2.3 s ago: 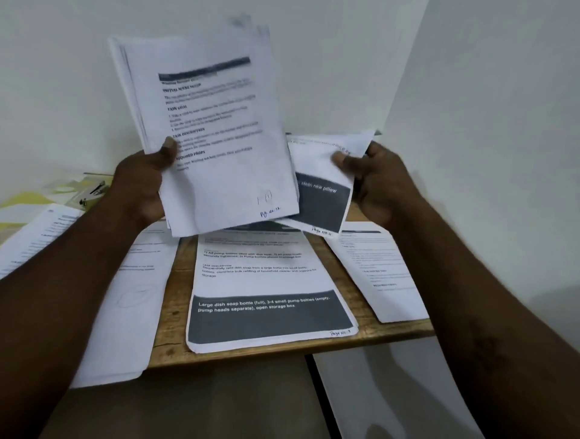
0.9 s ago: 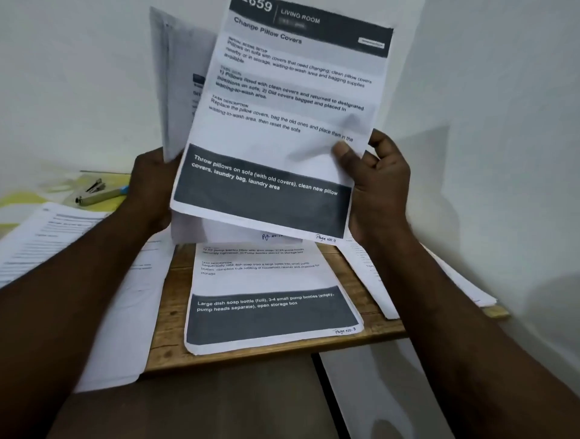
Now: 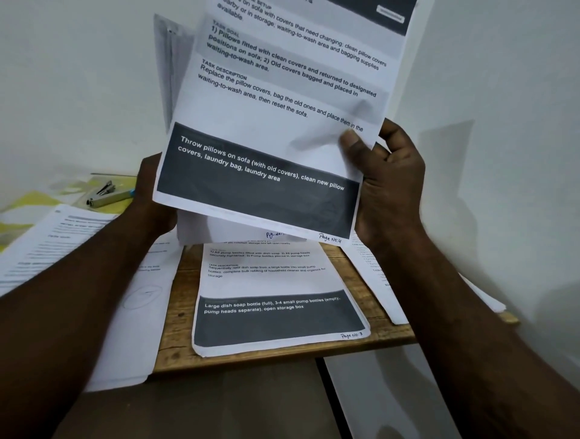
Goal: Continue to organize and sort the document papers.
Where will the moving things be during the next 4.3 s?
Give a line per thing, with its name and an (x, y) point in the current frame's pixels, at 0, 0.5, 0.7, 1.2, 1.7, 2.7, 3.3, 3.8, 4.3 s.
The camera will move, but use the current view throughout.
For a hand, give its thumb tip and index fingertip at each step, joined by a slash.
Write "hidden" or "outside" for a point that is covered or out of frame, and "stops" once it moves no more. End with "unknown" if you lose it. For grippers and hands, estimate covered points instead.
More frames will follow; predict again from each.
stack of printed papers: (187, 116) (183, 117) (191, 130) (167, 119) (148, 115) (136, 106) (175, 118) (184, 124) (218, 135)
"Change Pillow Covers" sheet: (299, 116) (301, 112) (310, 155) (294, 219) (290, 225) (271, 264) (269, 271) (268, 272) (271, 285)
washing machine task sheet, page 12: (192, 116) (188, 117) (198, 132) (171, 121) (152, 117) (138, 108) (178, 119) (186, 124) (222, 136)

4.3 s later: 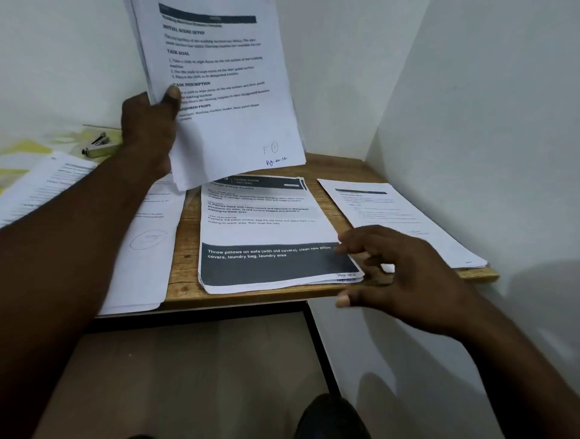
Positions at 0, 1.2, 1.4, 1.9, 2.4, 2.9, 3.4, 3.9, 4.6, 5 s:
stack of printed papers: (217, 83) (240, 70) (255, 43) (275, 57) (220, 118) (206, 112) (217, 75) (244, 106) (240, 137) (243, 145)
washing machine task sheet, page 12: (222, 85) (244, 76) (260, 49) (281, 60) (293, 87) (378, 94) (357, 68) (341, 94) hidden hidden
"Return Packaging" sheet, page 11: hidden hidden hidden hidden (168, 77) (210, 115) (221, 81) (243, 111) (334, 73) (331, 81)
sheet marked with circled 3: hidden hidden hidden hidden hidden hidden hidden hidden (222, 160) (219, 174)
left hand: (178, 87)/(177, 89) (195, 77)/(194, 78) (206, 45)/(207, 49) (219, 50)/(227, 54) (182, 126)/(199, 128) (135, 137)/(146, 130) (147, 95)/(158, 92) (176, 112)/(176, 130) (188, 120)/(189, 122) (204, 141)/(198, 134)
right hand: (337, 303)/(336, 255) (323, 175)/(336, 166) (322, 103)/(334, 113) (320, 105)/(326, 91) (337, 120)/(337, 153) (398, 141)/(380, 153) (344, 115)/(331, 120) (344, 101)/(313, 115) (358, 127)/(350, 140) (357, 137)/(347, 170)

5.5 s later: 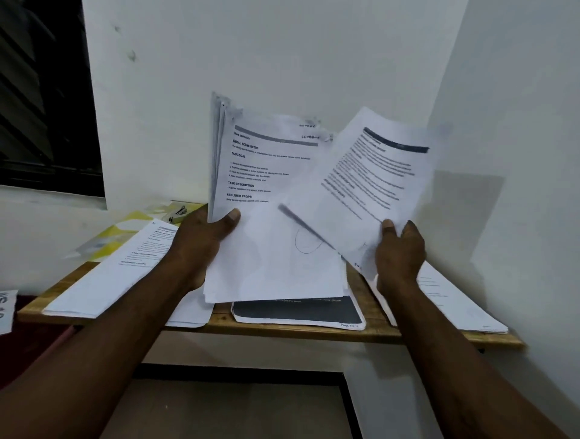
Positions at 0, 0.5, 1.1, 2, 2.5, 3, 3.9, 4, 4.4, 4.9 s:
stack of printed papers: (275, 206) (269, 194) (259, 183) hidden hidden (319, 195) (306, 189) (300, 188) (289, 185) (248, 164)
"Return Packaging" sheet, page 11: (364, 186) (373, 203) (364, 185) (370, 200) (394, 205) (407, 206) (399, 195) (398, 185) (383, 169) (396, 145)
sheet marked with circled 3: (276, 210) (272, 199) (263, 187) hidden hidden (321, 199) (308, 193) (303, 193) (292, 189) (252, 169)
left hand: (237, 208)/(234, 203) (227, 204)/(229, 196) (220, 195)/(219, 185) unknown
right hand: (390, 219)/(388, 223) (383, 227)/(377, 218) (375, 213)/(365, 203) (370, 230)/(360, 227) (389, 237)/(381, 235) (399, 230)/(391, 229) (392, 217)/(421, 184) (388, 214)/(388, 198) (356, 207)/(359, 220) (379, 192)/(361, 199)

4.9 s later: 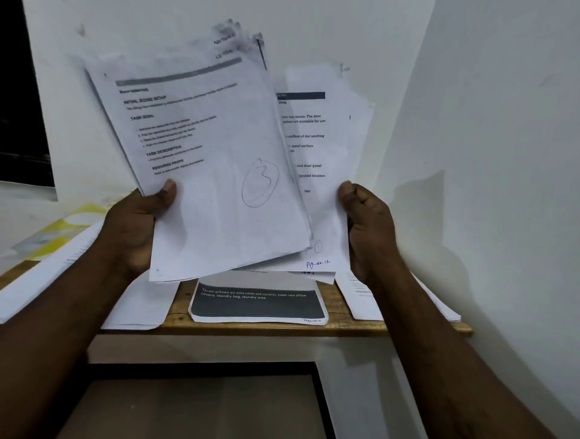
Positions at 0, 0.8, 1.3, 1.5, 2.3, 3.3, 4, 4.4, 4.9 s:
stack of printed papers: (208, 156) (233, 170) (262, 191) (275, 207) (269, 208) (217, 155) (204, 165) (208, 155) (194, 127)
washing machine task sheet, page 12: (313, 167) (333, 181) (347, 197) hidden hidden hidden hidden hidden hidden
"Return Packaging" sheet, page 11: (359, 140) (364, 129) hidden hidden hidden hidden hidden hidden hidden
sheet marked with circled 3: (213, 161) (236, 175) (265, 195) (277, 209) (275, 199) (245, 143) (326, 152) (340, 173) (333, 168)
sheet marked with circled 4: hidden hidden hidden hidden hidden (178, 118) (207, 170) (212, 160) (200, 133)
left hand: (173, 187)/(183, 172) (190, 188)/(197, 173) (219, 195)/(222, 190) (228, 201)/(232, 200) (225, 201)/(228, 209) (178, 165)/(186, 169) (155, 166)/(166, 167) (155, 159)/(164, 156) (142, 151)/(154, 142)
right hand: (342, 187)/(325, 195) (327, 204)/(352, 164) (332, 214)/(343, 173) (346, 200)/(332, 188) (315, 203)/(322, 209) (277, 170)/(280, 174) (352, 182)/(346, 200) (355, 201)/(346, 213) (344, 194)/(374, 170)

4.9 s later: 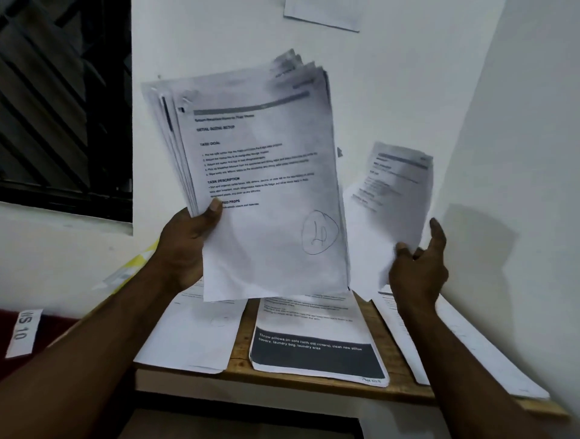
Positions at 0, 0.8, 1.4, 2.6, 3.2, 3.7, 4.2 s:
stack of printed papers: (261, 183) (296, 232) (242, 222) (22, 189) (89, 185) (107, 184) (125, 186)
sheet marked with circled 3: (388, 217) (365, 233) hidden hidden hidden hidden hidden
sheet marked with circled 4: (266, 187) (297, 239) (237, 220) (98, 328) (90, 336) (64, 347) (73, 358)
left hand: (218, 205)/(227, 195) (251, 228)/(255, 228) (192, 218)/(202, 222) (1, 213)/(8, 212) (51, 204)/(58, 201) (69, 200)/(76, 199) (89, 204)/(96, 200)
right hand: (401, 244)/(433, 221) (356, 239)/(367, 220) (307, 229)/(315, 246) (229, 295)/(225, 299) (215, 292)/(237, 275) (177, 343)/(193, 312) (191, 325)/(198, 307)

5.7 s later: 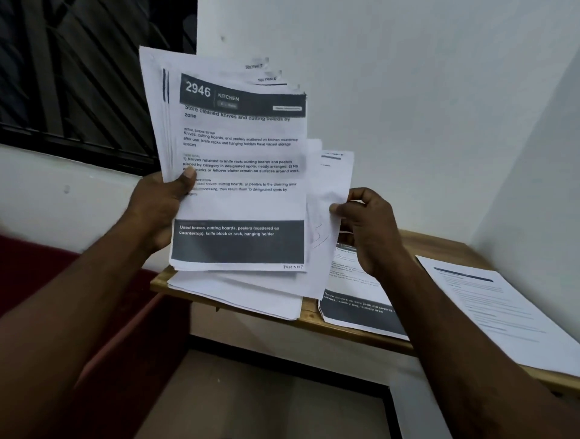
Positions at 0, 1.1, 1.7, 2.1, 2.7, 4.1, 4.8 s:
stack of printed papers: (236, 170) (186, 151) (264, 70) (294, 136) (306, 208) (237, 153) (175, 155)
sheet marked with circled 3: (324, 222) (310, 228) (295, 253) (287, 267) (390, 170) (330, 175) (317, 254)
left hand: (196, 170)/(200, 165) (169, 171)/(165, 155) (241, 111)/(237, 98) (271, 152)/(270, 143) (281, 197)/(286, 199) (209, 170)/(205, 166) (172, 180)/(167, 175)
right hand: (333, 209)/(336, 201) (347, 224)/(348, 220) (336, 236)/(324, 226) (341, 224)/(356, 224) (350, 197)/(348, 192) (353, 169)/(346, 162) (347, 229)/(343, 206)

